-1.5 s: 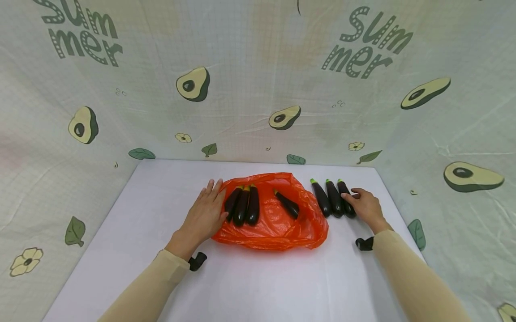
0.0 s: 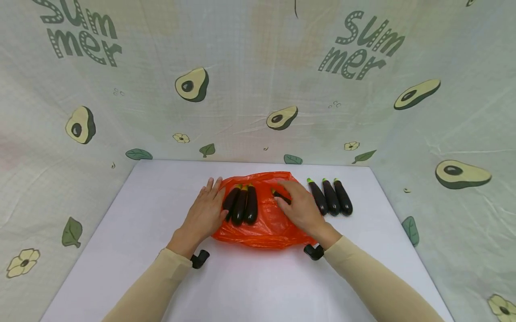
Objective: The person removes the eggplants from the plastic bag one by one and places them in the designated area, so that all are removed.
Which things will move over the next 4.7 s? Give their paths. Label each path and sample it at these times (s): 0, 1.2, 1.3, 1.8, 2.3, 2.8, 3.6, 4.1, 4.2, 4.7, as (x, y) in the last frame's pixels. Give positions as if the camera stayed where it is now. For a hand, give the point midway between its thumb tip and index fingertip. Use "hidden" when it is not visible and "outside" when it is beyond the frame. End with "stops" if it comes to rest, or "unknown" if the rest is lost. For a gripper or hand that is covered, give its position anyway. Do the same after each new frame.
dark purple eggplant: (281, 198) (279, 202) (276, 204) (275, 206) (276, 200) (281, 195) (286, 194) (291, 191) (292, 190) (328, 174)
right hand: (278, 192) (284, 201) (282, 201) (281, 204) (279, 203) (282, 195) (287, 189) (292, 185) (295, 184) (333, 166)

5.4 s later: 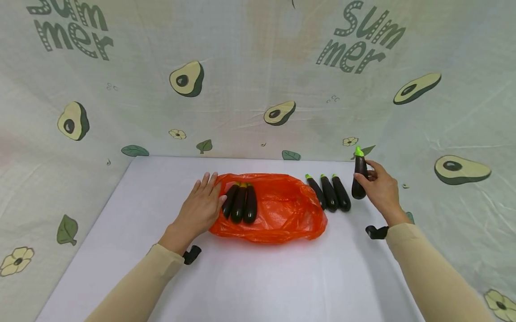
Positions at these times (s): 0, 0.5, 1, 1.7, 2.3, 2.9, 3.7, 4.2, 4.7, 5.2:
dark purple eggplant: (360, 174) (359, 181) (353, 189) stops
right hand: (367, 166) (366, 172) (358, 184) (356, 185) (359, 182) (341, 173) (298, 175) (265, 192) (252, 200) (251, 205)

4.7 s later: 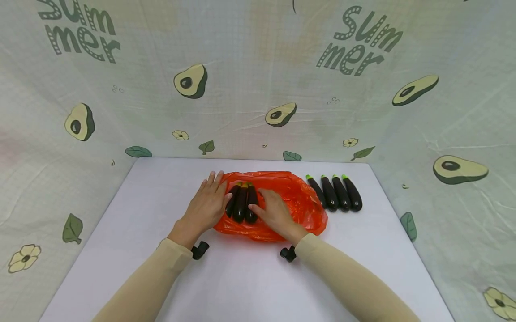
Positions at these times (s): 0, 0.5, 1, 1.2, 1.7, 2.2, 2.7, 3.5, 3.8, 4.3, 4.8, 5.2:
dark purple eggplant: (252, 202) (253, 203) (256, 203) (256, 203) (256, 202) (258, 197) (263, 198) (286, 192) (301, 188) (328, 192) (345, 205) (342, 224)
right hand: (253, 200) (253, 205) (264, 201) (260, 196) (256, 194) (260, 198) (266, 201) (287, 190) (304, 187) (334, 189) (350, 204) (346, 221)

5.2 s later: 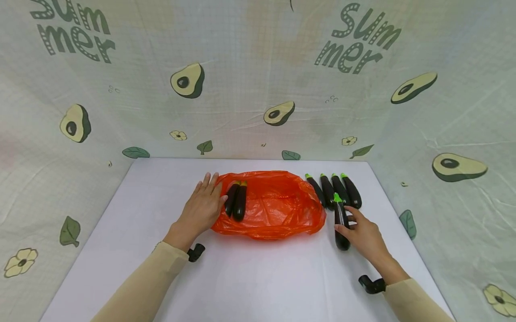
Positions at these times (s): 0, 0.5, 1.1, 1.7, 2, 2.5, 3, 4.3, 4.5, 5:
dark purple eggplant: (341, 223) (339, 231) (337, 236) stops
right hand: (345, 219) (341, 227) (337, 231) (338, 229) (338, 228) (338, 228) (338, 220) (245, 191) (241, 193) (238, 200)

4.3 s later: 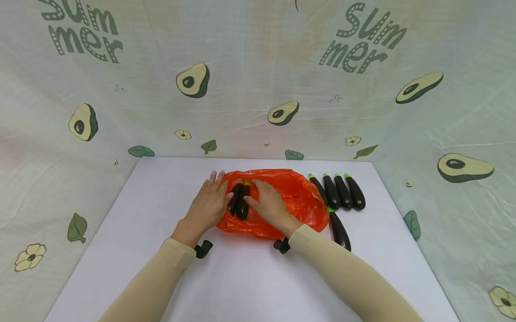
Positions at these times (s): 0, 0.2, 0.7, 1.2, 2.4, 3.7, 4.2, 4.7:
dark purple eggplant: (244, 201) (244, 201) (244, 201) (259, 206) (268, 203) (300, 191) (312, 189) (332, 188)
right hand: (249, 190) (245, 192) (241, 199) (260, 205) (268, 201) (302, 186) (315, 183) (337, 184)

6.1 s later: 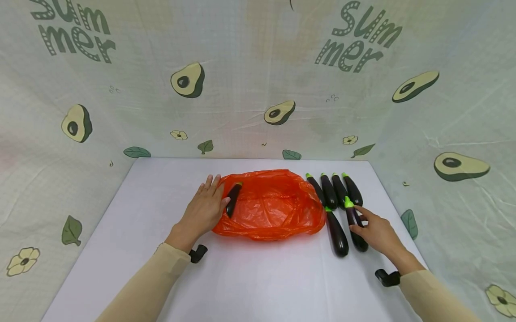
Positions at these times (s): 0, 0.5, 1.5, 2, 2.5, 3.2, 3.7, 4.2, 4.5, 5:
right hand: (358, 219) (356, 223) (354, 222) (354, 221) (345, 208) (293, 186) (251, 185) (232, 190) (228, 192) (233, 192)

